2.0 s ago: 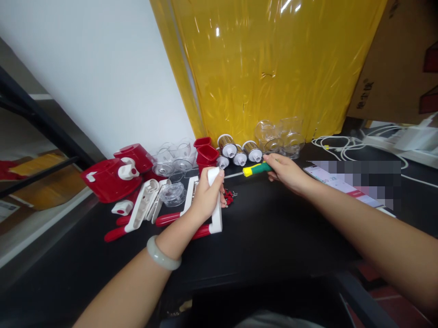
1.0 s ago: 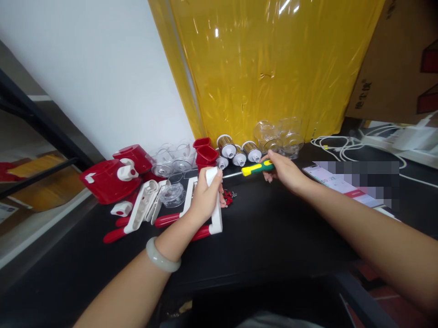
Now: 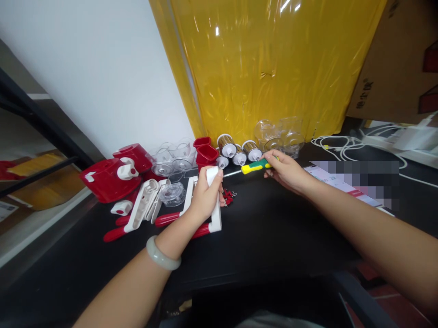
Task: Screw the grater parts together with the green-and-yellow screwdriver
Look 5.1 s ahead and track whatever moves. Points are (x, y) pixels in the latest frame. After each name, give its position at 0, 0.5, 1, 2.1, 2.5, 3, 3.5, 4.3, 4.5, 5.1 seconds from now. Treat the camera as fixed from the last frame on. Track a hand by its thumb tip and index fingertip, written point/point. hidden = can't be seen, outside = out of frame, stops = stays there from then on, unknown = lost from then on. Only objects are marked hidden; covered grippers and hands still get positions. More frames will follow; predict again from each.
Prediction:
right hand: (261, 153)/(264, 160) (262, 158)/(264, 158) (268, 146)/(263, 162) (264, 160)/(264, 156) (267, 150)/(263, 164) (262, 154)/(264, 165) (261, 157)/(264, 162) (261, 161)/(263, 160) (262, 157)/(263, 161) (262, 156)/(263, 167)

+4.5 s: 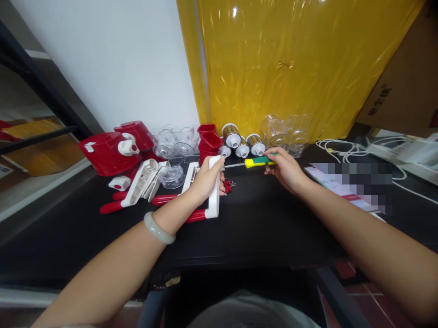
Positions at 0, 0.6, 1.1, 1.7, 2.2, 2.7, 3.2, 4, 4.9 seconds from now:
left hand: (228, 156)/(221, 162) (226, 157)/(221, 162) (225, 158)/(221, 163) (225, 157)/(220, 163) (226, 157)/(221, 163) (226, 157)/(221, 163) (226, 156)/(220, 163) (220, 149)/(222, 164) (220, 154)/(230, 168)

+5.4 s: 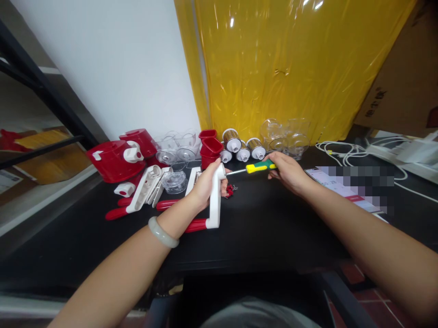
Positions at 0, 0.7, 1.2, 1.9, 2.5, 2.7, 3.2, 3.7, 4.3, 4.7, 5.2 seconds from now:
right hand: (265, 153)/(265, 162) (263, 154)/(264, 164) (262, 157)/(264, 160) (267, 153)/(263, 163) (262, 157)/(264, 160) (263, 158)/(265, 158) (264, 161)/(265, 156) (264, 164)/(266, 153) (265, 154)/(266, 159) (265, 157)/(268, 151) (267, 157)/(266, 153)

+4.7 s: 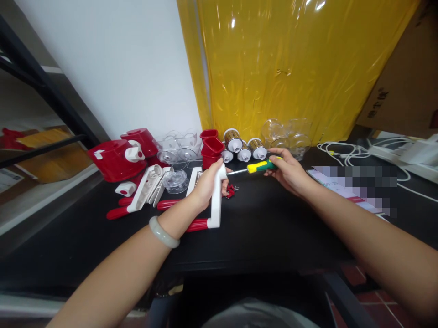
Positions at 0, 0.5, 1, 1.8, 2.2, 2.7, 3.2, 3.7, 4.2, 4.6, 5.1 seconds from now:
right hand: (267, 157)/(269, 152) (269, 157)/(268, 153) (267, 153)/(267, 159) (266, 159)/(267, 156) (269, 152)/(266, 160) (264, 156)/(267, 160) (264, 158)/(267, 157) (270, 151)/(267, 159) (264, 158)/(266, 158) (266, 162)/(267, 156) (266, 153)/(267, 163)

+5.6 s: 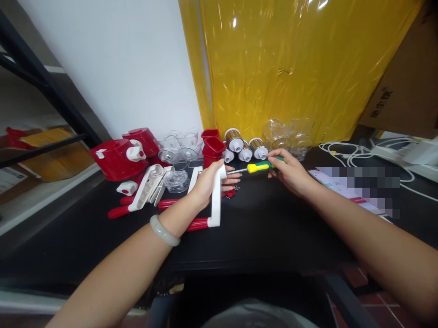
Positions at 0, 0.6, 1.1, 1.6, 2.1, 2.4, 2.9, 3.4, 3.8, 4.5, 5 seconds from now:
right hand: (266, 158)/(269, 157) (274, 149)/(268, 157) (266, 155)/(268, 160) (266, 160)/(268, 156) (270, 152)/(266, 161) (265, 157)/(267, 160) (269, 161)/(269, 155) (274, 148)/(268, 158) (267, 154)/(267, 160) (266, 157)/(267, 156) (266, 158)/(268, 155)

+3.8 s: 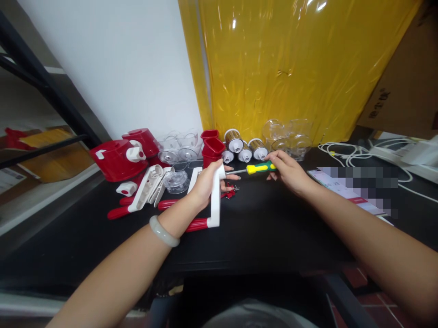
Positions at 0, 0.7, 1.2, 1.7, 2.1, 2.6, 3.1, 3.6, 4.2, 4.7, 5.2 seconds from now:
right hand: (267, 154)/(267, 161) (265, 157)/(267, 157) (266, 159)/(268, 156) (266, 161)/(268, 155) (267, 162)/(269, 153) (267, 164)/(268, 153) (268, 153)/(266, 162) (265, 156)/(269, 159) (266, 156)/(268, 156) (270, 151)/(268, 160) (267, 155)/(270, 157)

